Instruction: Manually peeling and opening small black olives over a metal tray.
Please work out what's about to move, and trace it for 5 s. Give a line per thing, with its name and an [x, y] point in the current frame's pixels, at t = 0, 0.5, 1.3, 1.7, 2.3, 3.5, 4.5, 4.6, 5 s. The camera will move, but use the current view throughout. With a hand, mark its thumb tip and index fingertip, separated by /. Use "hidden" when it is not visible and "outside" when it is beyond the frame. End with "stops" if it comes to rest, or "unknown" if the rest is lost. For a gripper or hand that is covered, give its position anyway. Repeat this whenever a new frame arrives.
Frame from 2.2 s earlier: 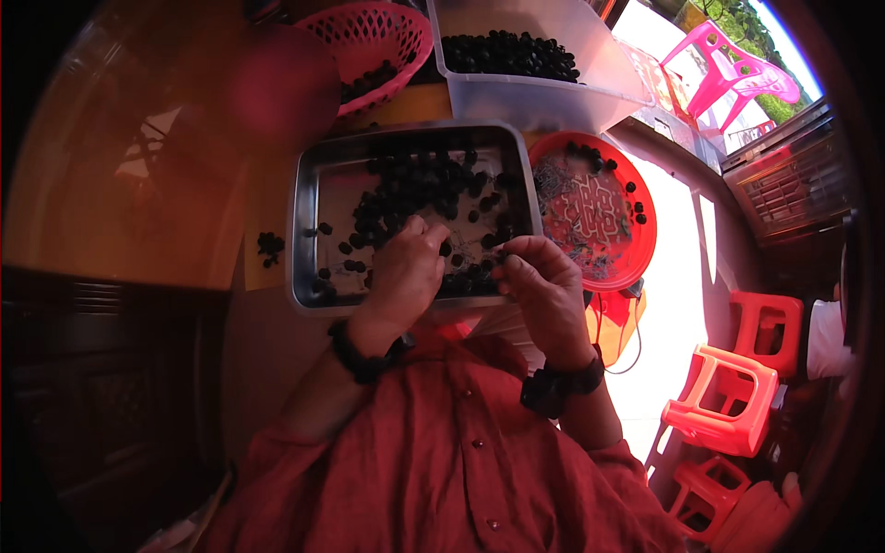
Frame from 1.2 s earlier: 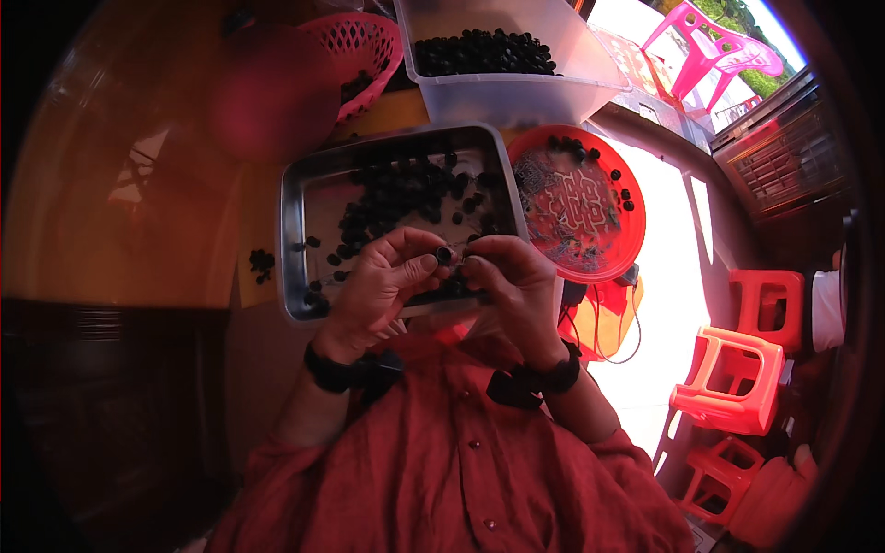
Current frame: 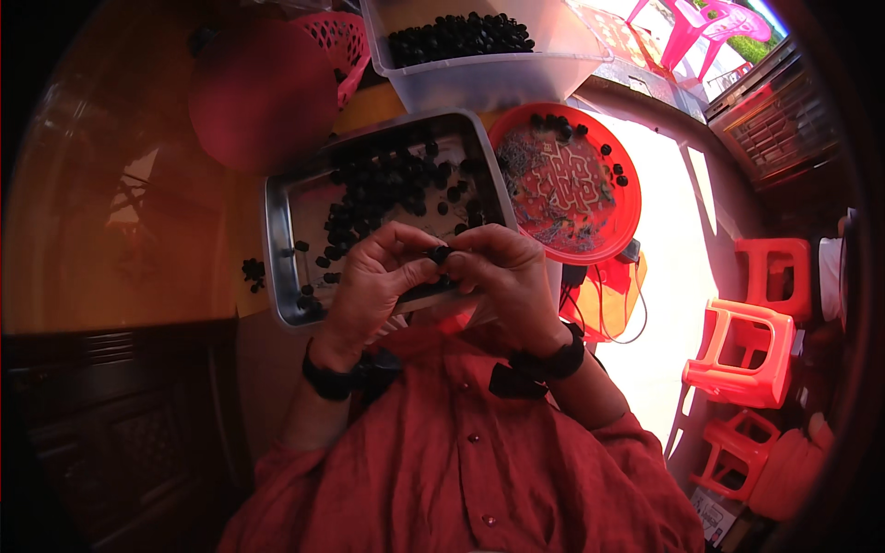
left hand: [432, 261]/[432, 244] [441, 259]/[433, 229] [442, 262]/[436, 230] [441, 267]/[440, 238] [441, 270]/[436, 246] [411, 266]/[410, 251] [426, 253]/[425, 240] [429, 253]/[428, 240] [433, 253]/[431, 241]
right hand: [454, 262]/[452, 249] [463, 254]/[458, 244] [465, 253]/[463, 249] [464, 259]/[464, 257] [458, 256]/[465, 252] [465, 252]/[460, 242] [452, 229]/[456, 212] [454, 228]/[456, 213] [454, 246]/[451, 230]

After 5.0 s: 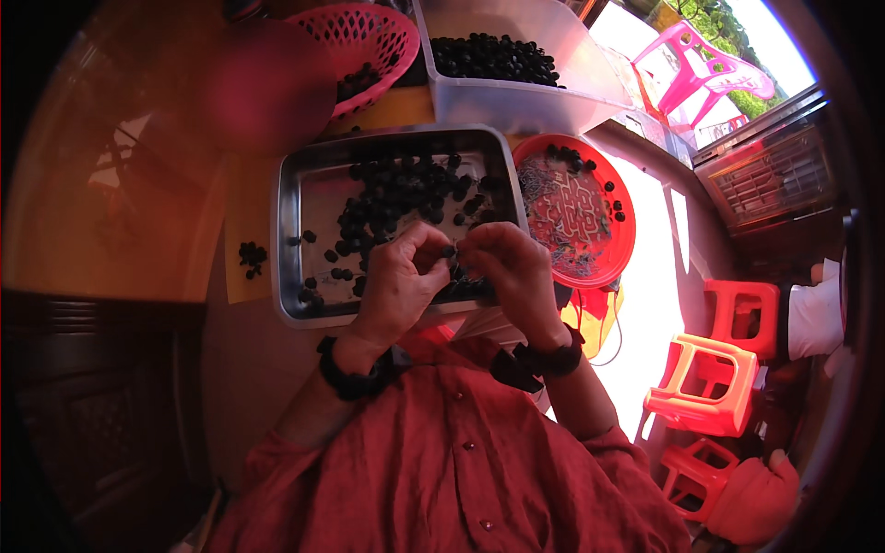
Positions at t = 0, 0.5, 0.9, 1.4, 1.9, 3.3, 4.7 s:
small black olive: [449, 252] [448, 260] [459, 269] [474, 280] [493, 259] [460, 252] hidden
left hand: [449, 262]/[450, 249] [440, 268]/[446, 251] [447, 279]/[454, 259] [472, 283]/[475, 271] [440, 258]/[437, 211] [428, 262]/[433, 241] [446, 269]/[444, 240]
right hand: [472, 257]/[472, 242] [468, 260]/[468, 248] [468, 267]/[470, 257] [482, 261]/[483, 258] [505, 252]/[490, 243] [467, 265]/[466, 247] [465, 265]/[462, 259]

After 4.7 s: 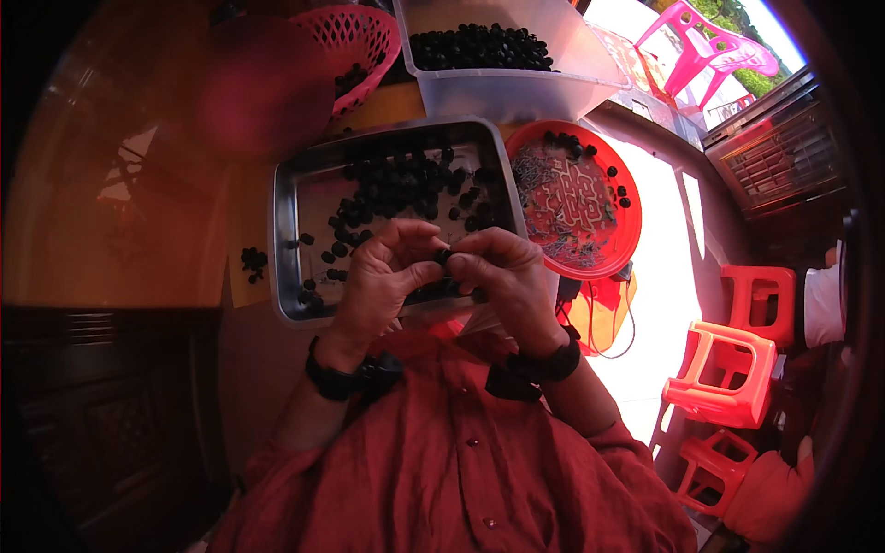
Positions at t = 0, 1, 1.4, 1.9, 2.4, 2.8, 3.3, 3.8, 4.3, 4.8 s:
small black olive: [442, 257] [447, 250] [452, 256] [455, 256] [547, 36] hidden hidden hidden hidden hidden
small black olive: hidden hidden hidden hidden hidden hidden hidden [481, 233] [467, 239] [453, 246]
left hand: [439, 265]/[436, 237] [442, 259]/[429, 217] [443, 264]/[441, 222] [449, 264]/[442, 230] [414, 255]/[404, 224] [425, 277]/[421, 244] [422, 278]/[420, 262] [425, 278]/[422, 265] [459, 249]/[454, 245] [441, 246]/[440, 245]
right hand: [457, 261]/[455, 254] [470, 242]/[464, 250] [467, 251]/[466, 257] [468, 250]/[470, 252] [596, 101]/[559, 79] [470, 247]/[459, 222] [473, 236]/[467, 224] [494, 233]/[482, 217] [479, 245]/[472, 227] [466, 251]/[461, 231]

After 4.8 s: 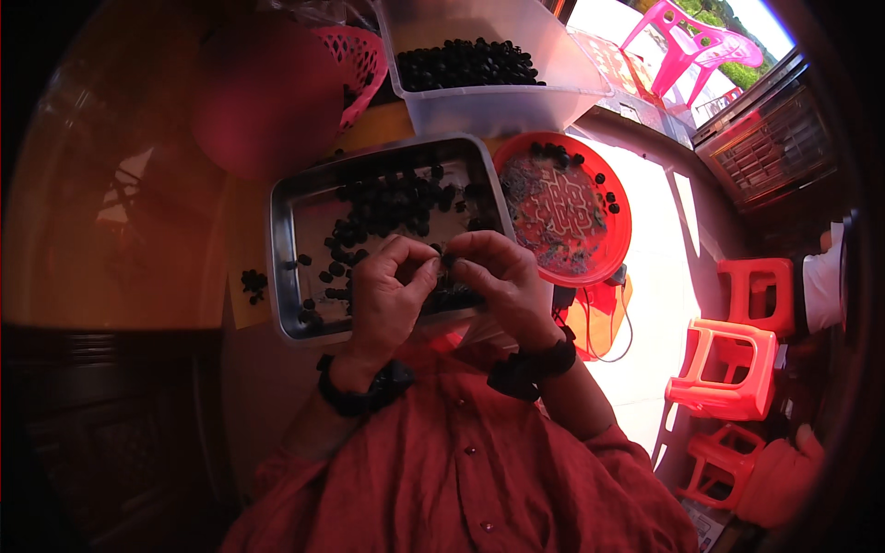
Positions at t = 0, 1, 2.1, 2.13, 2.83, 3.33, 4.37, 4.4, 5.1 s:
small black olive: [447, 261] [462, 262] [454, 273] [453, 274] [498, 254] [483, 257] hidden hidden hidden
small black olive: hidden hidden hidden hidden hidden [455, 253] [454, 268] [453, 268] [444, 270]
left hand: [435, 262]/[434, 261] [418, 245]/[419, 242] [444, 278]/[443, 268] [444, 278]/[444, 267] [424, 262]/[422, 245] [453, 260]/[454, 245] [442, 273]/[450, 264] [441, 273]/[449, 264] [440, 278]/[445, 257]
right hand: [459, 266]/[454, 247] [475, 263]/[466, 251] [463, 273]/[456, 262] [463, 273]/[456, 263] [510, 255]/[502, 245] [502, 265]/[496, 253] [475, 276]/[474, 262] [475, 276]/[474, 262] [463, 279]/[463, 263]

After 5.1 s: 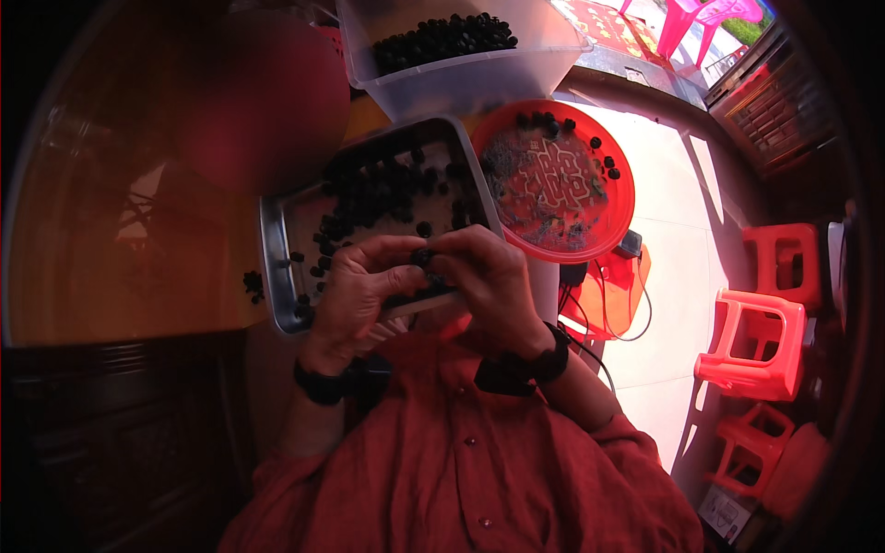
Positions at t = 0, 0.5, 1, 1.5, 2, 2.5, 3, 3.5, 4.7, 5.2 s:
small black olive: [420, 256] [415, 256] [425, 257] [431, 252] [439, 261] [434, 266] hidden hidden hidden hidden
left hand: [416, 264]/[421, 242] [411, 264]/[418, 243] [418, 264]/[426, 247] [426, 264]/[431, 244] [429, 270]/[437, 250] [429, 275]/[436, 259] [388, 285]/[378, 260] [391, 280]/[382, 269] [377, 203]/[371, 185] [397, 204]/[384, 197]
right hand: [441, 263]/[438, 247] [440, 261]/[438, 248] [441, 264]/[439, 251] [451, 248]/[448, 244] [452, 259]/[453, 255] [442, 257]/[449, 257] [457, 158]/[445, 140] [449, 255]/[439, 243] [441, 256]/[441, 244] [450, 256]/[447, 246]

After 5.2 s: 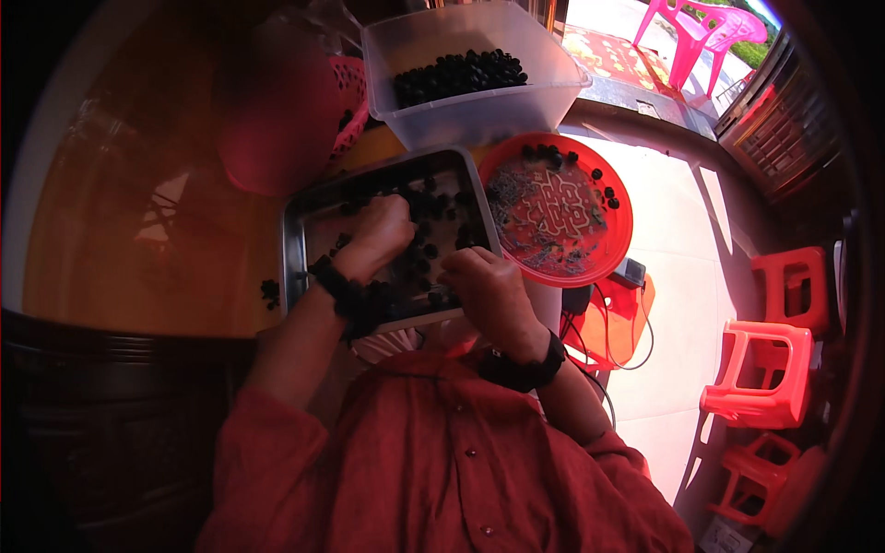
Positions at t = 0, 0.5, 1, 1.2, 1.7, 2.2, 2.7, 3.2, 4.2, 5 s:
small black olive: hidden [431, 249] [439, 260] [433, 263] [427, 262] [436, 269] [440, 273] [444, 276] [448, 271] [434, 268]
left hand: [410, 229]/[399, 222] [419, 243]/[422, 241] [425, 267]/[430, 255] [425, 265]/[429, 257] [415, 251]/[422, 248] [422, 263]/[426, 259] [432, 280]/[432, 267] [441, 284]/[437, 271] [385, 284]/[372, 266] [431, 280]/[426, 261]
right hand: [454, 277]/[452, 267] [461, 253]/[460, 241] [450, 258]/[452, 248] [449, 264]/[449, 257] [455, 258]/[454, 247] [446, 266]/[445, 258] [455, 269]/[452, 262] [460, 273]/[455, 267] [460, 262]/[457, 253] [452, 264]/[446, 256]

